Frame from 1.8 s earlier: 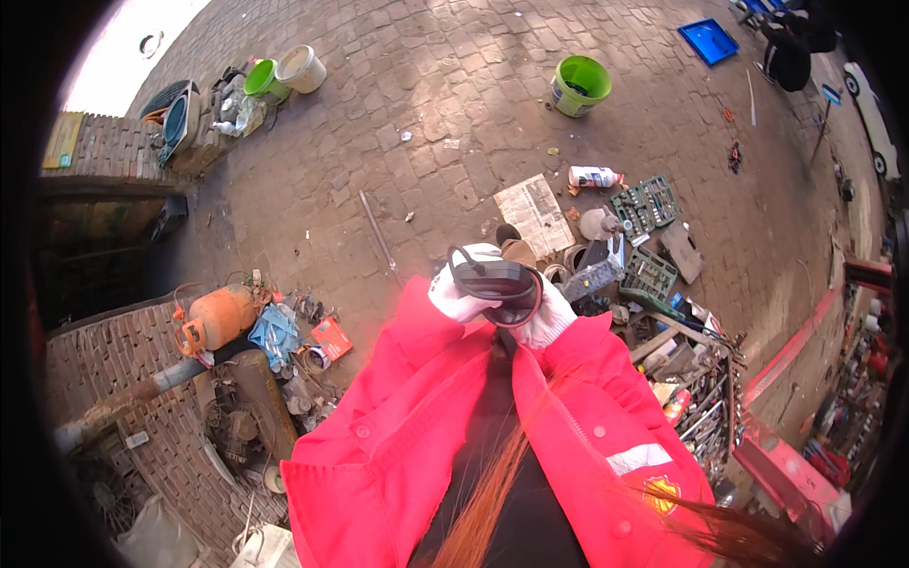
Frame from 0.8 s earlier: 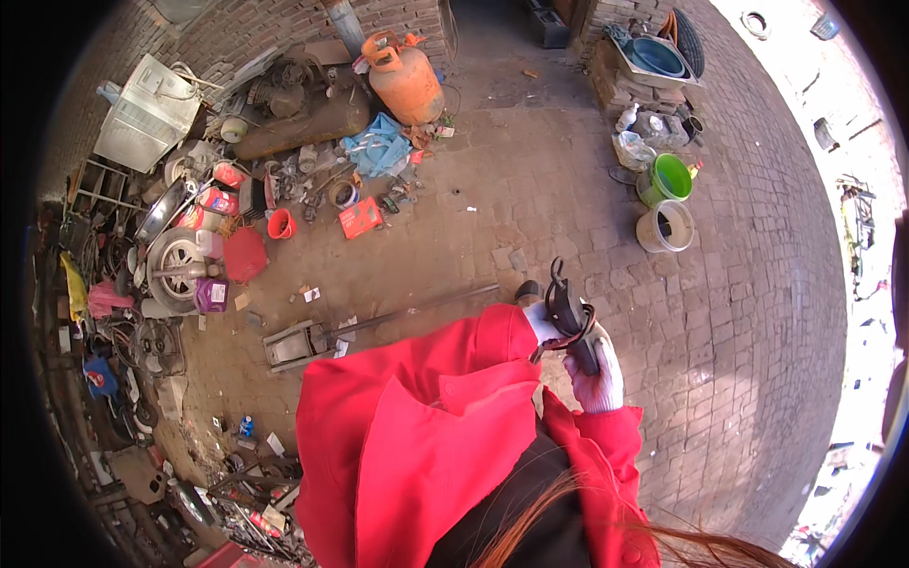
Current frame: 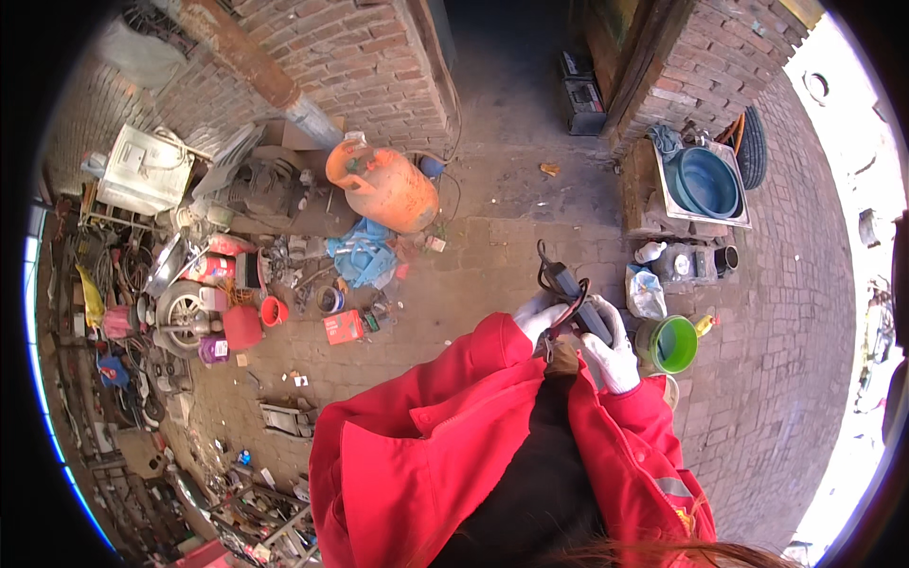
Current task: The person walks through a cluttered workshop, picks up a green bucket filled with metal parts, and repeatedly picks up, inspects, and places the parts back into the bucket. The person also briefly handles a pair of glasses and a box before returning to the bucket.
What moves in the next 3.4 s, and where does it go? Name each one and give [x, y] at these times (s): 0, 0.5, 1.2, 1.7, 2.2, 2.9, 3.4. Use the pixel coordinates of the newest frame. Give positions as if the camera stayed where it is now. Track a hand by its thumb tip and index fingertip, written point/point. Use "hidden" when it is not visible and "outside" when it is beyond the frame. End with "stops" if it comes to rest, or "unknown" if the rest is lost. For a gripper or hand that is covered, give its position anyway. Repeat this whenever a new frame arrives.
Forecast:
black tester with red and black cables: [575, 300] [516, 83] outside outside outside outside outside
left hand: [564, 312]/[572, 298] [496, 92]/[512, 96] outside outside outside outside outside
right hand: [586, 337]/[593, 300] [517, 70]/[520, 51] outside outside outside outside outside

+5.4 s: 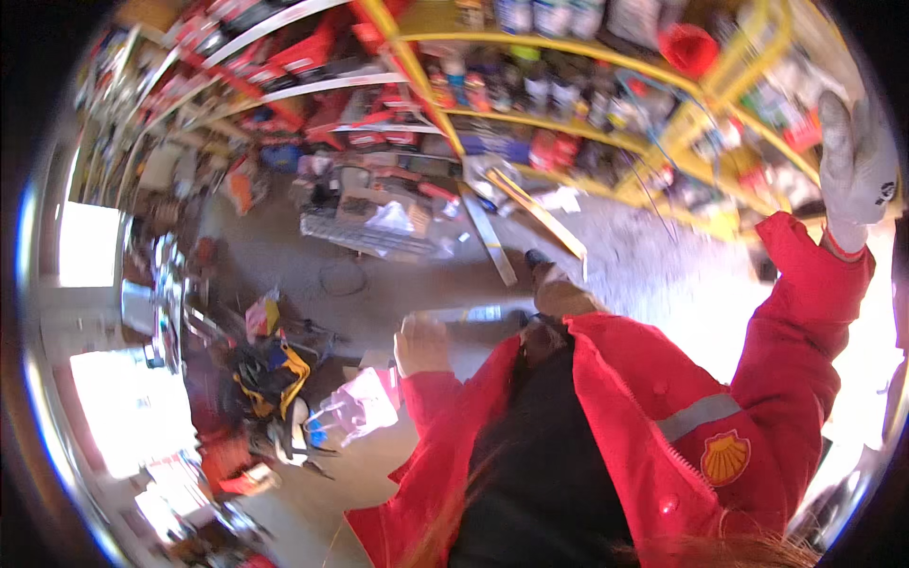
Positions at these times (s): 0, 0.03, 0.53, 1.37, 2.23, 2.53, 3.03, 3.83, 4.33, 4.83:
left hand: [395, 329]/[407, 315] [399, 330]/[413, 315] [611, 272]/[624, 271] [841, 252]/[838, 266] [882, 285]/[881, 293] [885, 308]/[884, 315] [887, 336]/[885, 338] [889, 357]/[888, 359] [874, 414]/[871, 415] [856, 430]/[853, 430]

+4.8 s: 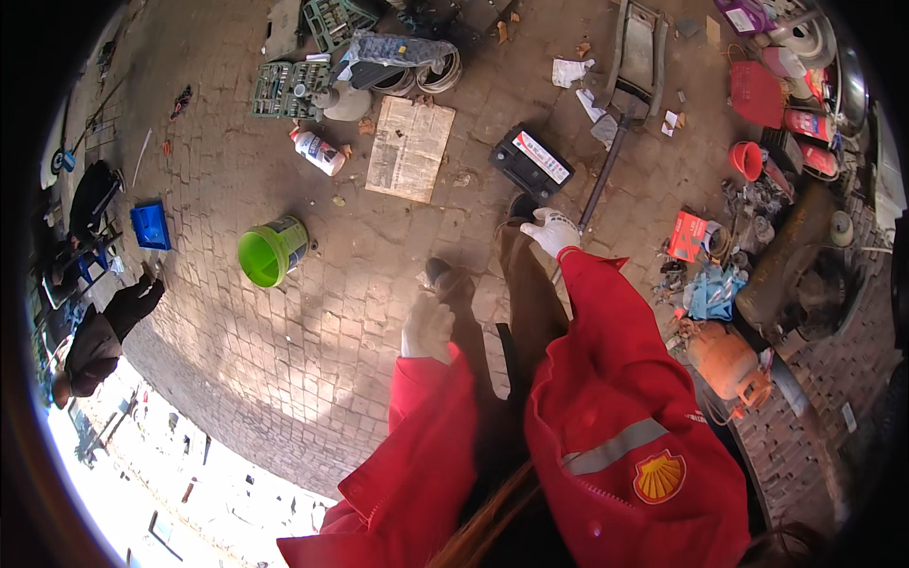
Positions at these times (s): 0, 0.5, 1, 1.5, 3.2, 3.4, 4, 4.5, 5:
black car battery with white label: [531, 162] [528, 158] [532, 161] [539, 162] [366, 157] stops
left hand: [407, 312]/[422, 298] [399, 265]/[408, 265] [404, 258]/[416, 259] [455, 247]/[463, 245] [400, 240]/[418, 234] [390, 242]/[407, 236] [359, 241]/[364, 231] [317, 281]/[320, 285] [308, 266]/[315, 265]
right hand: [528, 227]/[540, 212] [515, 186]/[542, 157] [528, 179]/[546, 187] [542, 174]/[564, 175] [468, 214]/[476, 203] [506, 214]/[515, 204] [463, 54]/[467, 59] [320, 183]/[329, 177] [284, 258]/[290, 254]

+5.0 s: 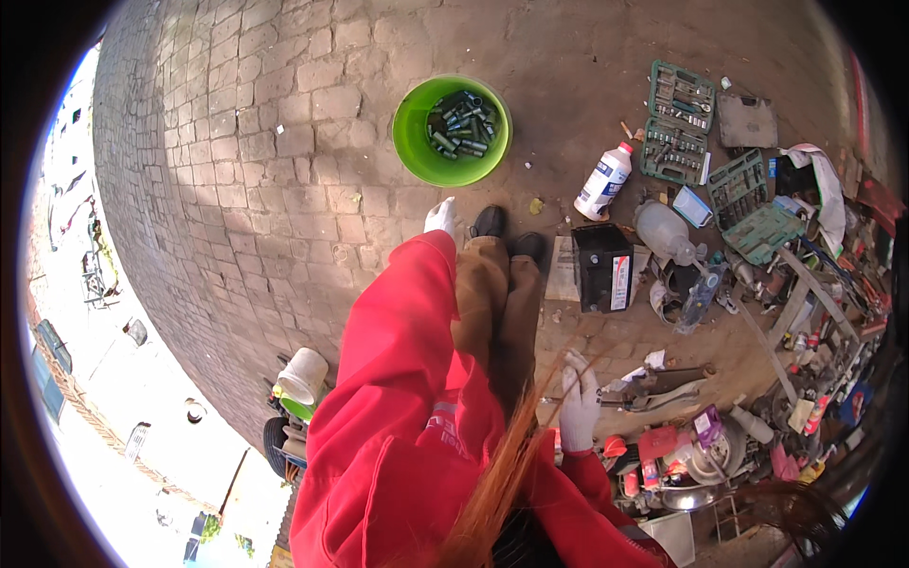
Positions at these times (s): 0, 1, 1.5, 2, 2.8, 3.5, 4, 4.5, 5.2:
green bucket of metal sockets: [452, 132] [567, 343] [620, 484] [678, 533] [799, 518] [830, 483] [843, 475] [846, 459] [822, 436]
left hand: [449, 199]/[450, 200] [491, 356]/[485, 330] [571, 475]/[584, 451] [662, 521]/[664, 506] [792, 509]/[794, 490] [799, 508]/[803, 493] [798, 510]/[801, 493] [800, 479]/[801, 468] [793, 463]/[788, 453]
right hand: [569, 371]/[566, 358] [612, 410]/[627, 393] [596, 492]/[604, 482] [665, 543]/[667, 532] [789, 530]/[795, 518] [832, 501]/[845, 472] [843, 482]/[855, 454] [858, 448]/[862, 427] [853, 378]/[852, 364]

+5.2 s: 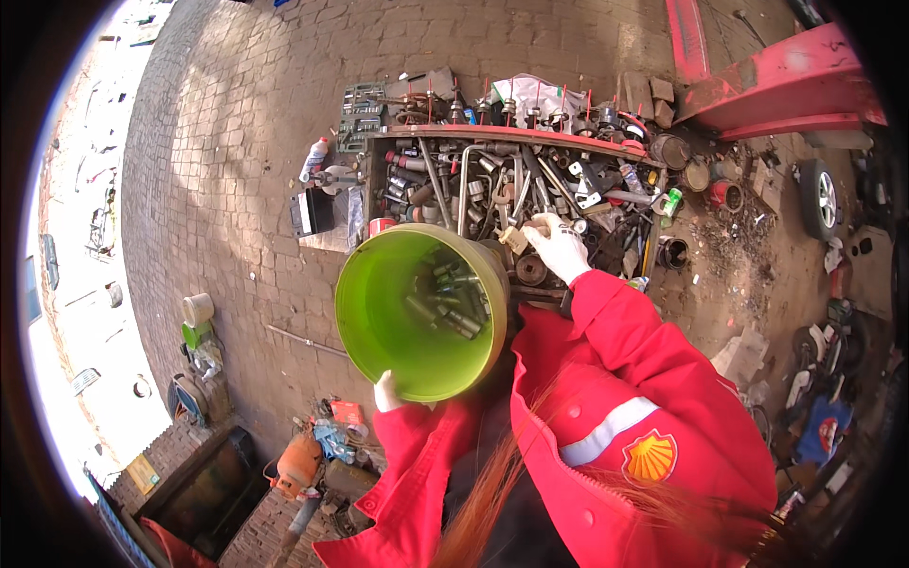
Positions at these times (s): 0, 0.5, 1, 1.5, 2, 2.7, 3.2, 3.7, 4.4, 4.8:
green bucket of metal sockets: [423, 312] [422, 324] [422, 325] [416, 314] [373, 368] [383, 367] [394, 361] [394, 351] [432, 256] [441, 252]
yellow-centred grinding disc: hidden hidden hidden hidden [480, 264] [572, 228] [572, 228] [572, 228] hidden hidden
cream plastic part: [514, 239] [517, 208] [558, 193] [544, 222] [540, 232] [540, 232] [540, 232] [540, 232] hidden hidden
round rusty metal pulley: [530, 268] [530, 268] [530, 268] [530, 268] [530, 268] [530, 268] [488, 265] [524, 245] hidden hidden
left hand: [405, 375]/[411, 366] [414, 386]/[416, 377] [404, 384]/[404, 379] [405, 389]/[394, 383] [354, 442]/[362, 437] [365, 435]/[375, 424] [385, 433]/[388, 427] [376, 427]/[382, 415] [419, 320]/[421, 313] [427, 311]/[431, 304]
right hand: [524, 231]/[532, 222] [499, 215]/[515, 213] [541, 200]/[559, 204] [535, 217]/[540, 205] [495, 263]/[496, 245] [522, 253]/[511, 238] [489, 274]/[487, 262] [511, 256]/[523, 250] [520, 217]/[531, 209] [521, 198]/[528, 194]

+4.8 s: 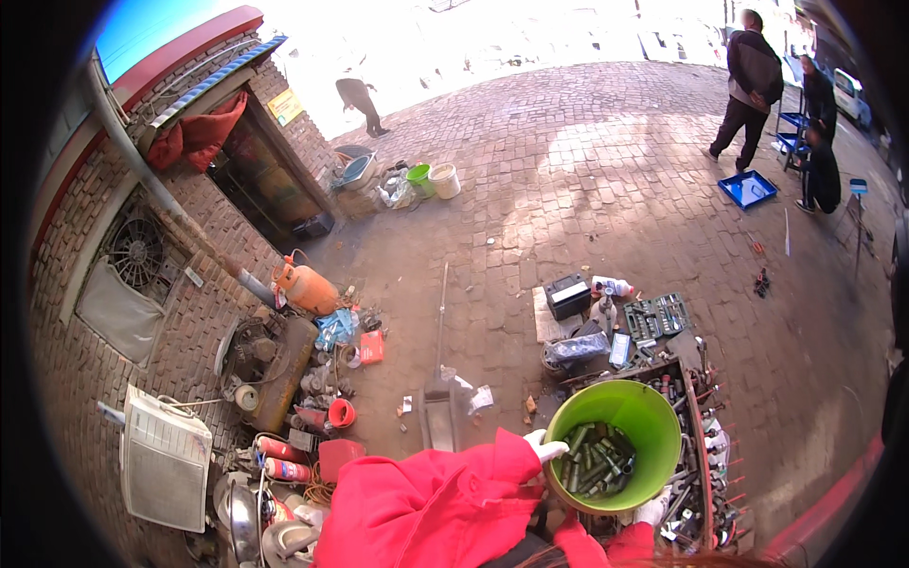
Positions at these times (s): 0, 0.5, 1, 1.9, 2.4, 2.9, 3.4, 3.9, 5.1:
green bucket of metal sockets: [611, 446] [611, 445] [611, 443] [605, 436] [612, 443] [610, 442] [602, 438] [592, 433] [595, 439]
long metal socket: hidden hidden hidden [673, 500] [682, 484] [690, 476] [705, 468] [696, 490] [673, 480]
left hand: [562, 449]/[557, 447] [566, 444]/[560, 441] [566, 440]/[559, 439] [559, 430]/[550, 431] [567, 438]/[557, 439] [565, 435]/[555, 436] [554, 431]/[549, 427] [540, 418]/[540, 428] [543, 430]/[540, 428]
right hand: [650, 486]/[652, 489] [682, 502]/[682, 501] [686, 497]/[682, 493] [694, 497]/[682, 491] [688, 488]/[699, 474] [696, 480]/[706, 465] [725, 478]/[723, 454] [717, 489]/[716, 462] [680, 480]/[690, 461]

